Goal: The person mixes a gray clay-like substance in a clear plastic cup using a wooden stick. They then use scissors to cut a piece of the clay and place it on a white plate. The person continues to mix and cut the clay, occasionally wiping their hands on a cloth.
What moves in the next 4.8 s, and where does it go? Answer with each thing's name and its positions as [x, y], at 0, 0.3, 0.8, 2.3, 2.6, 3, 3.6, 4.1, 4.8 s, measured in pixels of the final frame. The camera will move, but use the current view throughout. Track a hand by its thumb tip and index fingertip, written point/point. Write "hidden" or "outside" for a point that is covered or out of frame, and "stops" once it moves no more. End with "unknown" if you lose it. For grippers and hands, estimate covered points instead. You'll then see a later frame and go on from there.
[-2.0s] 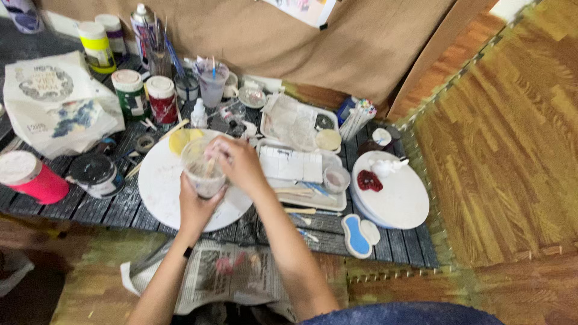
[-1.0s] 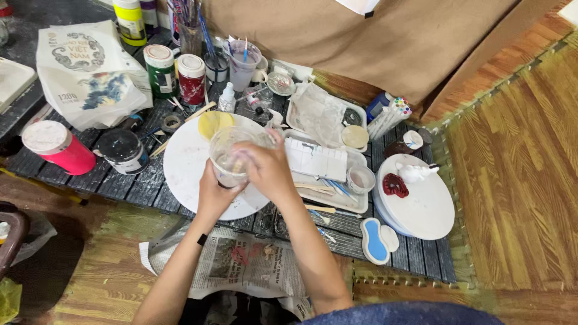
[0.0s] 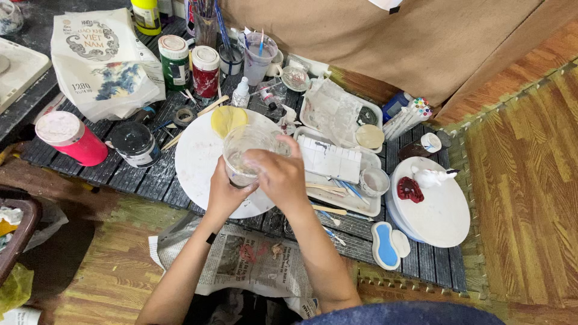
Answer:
wooden stirring stick: [250, 163] [256, 163] [265, 162] [256, 142] [251, 137] [250, 144] [261, 157] [257, 165] [244, 163]
right hand: [259, 158]/[247, 154] [245, 163]/[236, 157] [272, 146]/[267, 143] [246, 144]/[255, 141] [243, 140]/[250, 134] [249, 140]/[250, 139] [272, 157]/[273, 153] [261, 167]/[259, 163] [241, 158]/[242, 152]

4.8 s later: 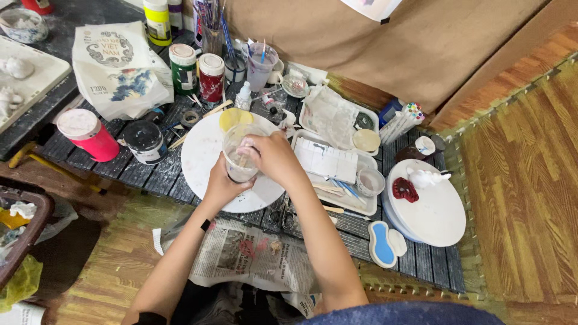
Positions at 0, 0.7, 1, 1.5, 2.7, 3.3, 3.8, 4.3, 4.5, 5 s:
clear plastic mixing cup: [242, 154] [248, 157] [253, 158] [253, 157] [267, 150] [231, 138] [238, 145] [262, 147] [275, 146] [273, 152]
wooden stirring stick: [244, 157] [276, 154] [292, 156] [286, 164] [299, 178] [283, 167] [280, 165] [294, 152] stops
metal scissors: [285, 215] [285, 215] [285, 215] [285, 215] [285, 215] [285, 215] [285, 215] [285, 215] [287, 210] [296, 221]
light gray clay lump: [282, 143] [282, 143] [282, 143] [282, 143] [282, 143] [282, 143] [282, 143] [282, 143] [282, 143] [265, 121]
left hand: [255, 181]/[238, 150] [256, 181]/[237, 151] [261, 187]/[241, 154] [262, 187]/[242, 152] [270, 181]/[251, 153] [241, 171]/[220, 141] [249, 174]/[221, 147] [267, 178]/[241, 151] [239, 175]/[233, 150] [262, 128]/[263, 121]
right hand: [241, 152]/[242, 146] [312, 155]/[305, 152] [328, 170]/[323, 169] [316, 181]/[312, 175] [306, 194]/[301, 193] [301, 184]/[294, 186] [298, 185]/[307, 178] [294, 216]/[297, 212] [277, 216]/[291, 202] [299, 235]/[301, 219]

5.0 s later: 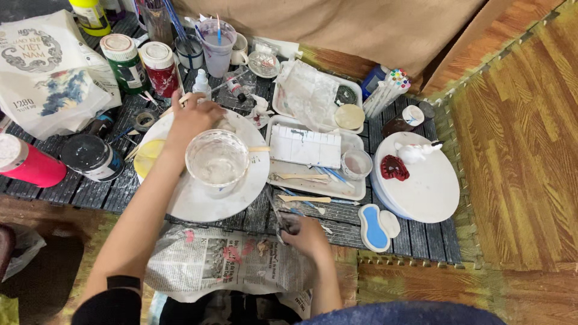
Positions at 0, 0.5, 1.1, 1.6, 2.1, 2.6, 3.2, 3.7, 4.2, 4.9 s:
metal scissors: [278, 218] [306, 214] [251, 203] [229, 205] [228, 189] [226, 193] [227, 190] [228, 188] [231, 189] [233, 184]
light gray clay lump: [218, 120] [197, 106] [179, 157] [180, 167] [177, 172] [181, 171] [179, 171] [174, 169] [186, 177] [184, 169]
left hand: [222, 125]/[222, 116] [211, 112]/[208, 91] [205, 153]/[207, 127] [205, 162]/[202, 140] [203, 163]/[200, 144] [202, 158]/[202, 142] [209, 163]/[202, 144] [204, 160]/[191, 140] [221, 172]/[195, 152] [215, 162]/[194, 142]
right hand: [281, 235]/[283, 216] [296, 233]/[294, 214] [252, 226]/[233, 230] [244, 219]/[204, 230] [248, 194]/[210, 213] [210, 214]/[222, 225] [216, 216]/[224, 223] [237, 195]/[214, 219] [247, 192]/[203, 211] [235, 216]/[233, 217]

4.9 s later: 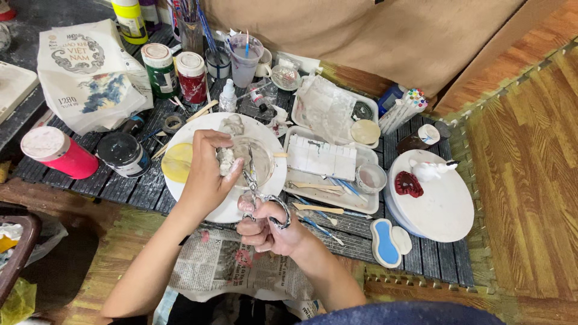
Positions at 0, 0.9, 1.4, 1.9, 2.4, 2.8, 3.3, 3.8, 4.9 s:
light gray clay lump: [227, 160] [228, 167] [233, 158] [247, 156] [233, 142] [236, 158] [235, 156] [232, 144] [234, 154]
left hand: [242, 161]/[225, 142] [240, 164]/[227, 148] [242, 156]/[233, 143] [253, 158]/[242, 142] [245, 142]/[232, 126] [244, 159]/[238, 142] [244, 155]/[240, 141] [241, 141]/[232, 133] [246, 155]/[235, 135]
right hand: [257, 212]/[255, 214] [273, 187]/[223, 211] [255, 189]/[250, 210] [254, 203]/[264, 210] [256, 184]/[249, 210] [279, 173]/[243, 199] [253, 195]/[260, 204] [250, 205]/[255, 206] [264, 189]/[228, 202]

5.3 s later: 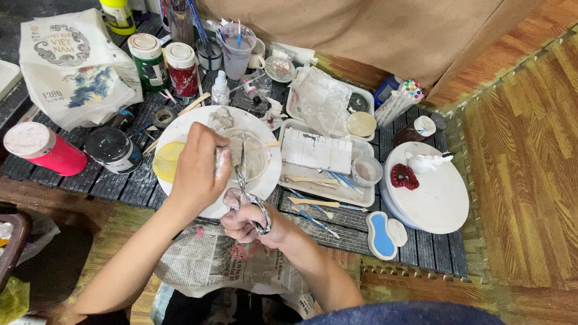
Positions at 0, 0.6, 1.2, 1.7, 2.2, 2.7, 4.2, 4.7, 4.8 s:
light gray clay lump: [220, 157] [230, 158] [222, 159] [224, 152] [228, 147] [231, 136] hidden hidden hidden
left hand: [230, 154]/[224, 141] [241, 157]/[232, 143] [233, 154]/[213, 144] [230, 152]/[213, 140] [236, 157]/[224, 135] [239, 133]/[226, 117] [238, 120]/[224, 117] [243, 112]/[228, 117] [243, 110]/[227, 116]
right hand: [232, 217]/[236, 208] [243, 188]/[232, 208] [231, 197]/[236, 200] [232, 215]/[235, 205] [234, 208]/[241, 205] [228, 190]/[242, 203] [235, 209]/[239, 205] stops

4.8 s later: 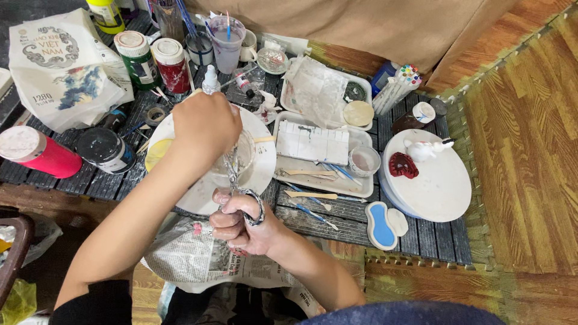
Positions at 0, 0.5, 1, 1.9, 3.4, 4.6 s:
metal scissors: [231, 173] [235, 171] [227, 168] [228, 172] [214, 176] [219, 175]
light gray clay lump: hidden hidden [212, 152] [217, 146] [194, 156] [200, 148]
left hand: [232, 107]/[217, 113] [231, 96]/[214, 106] [211, 133]/[205, 133] [228, 144]/[210, 130] [198, 152]/[195, 137] [208, 143]/[205, 130]
right hand: [227, 208]/[234, 205] [226, 204]/[237, 204] [227, 173]/[206, 198] [212, 195]/[228, 202] [196, 179]/[199, 203] [211, 180]/[220, 213]

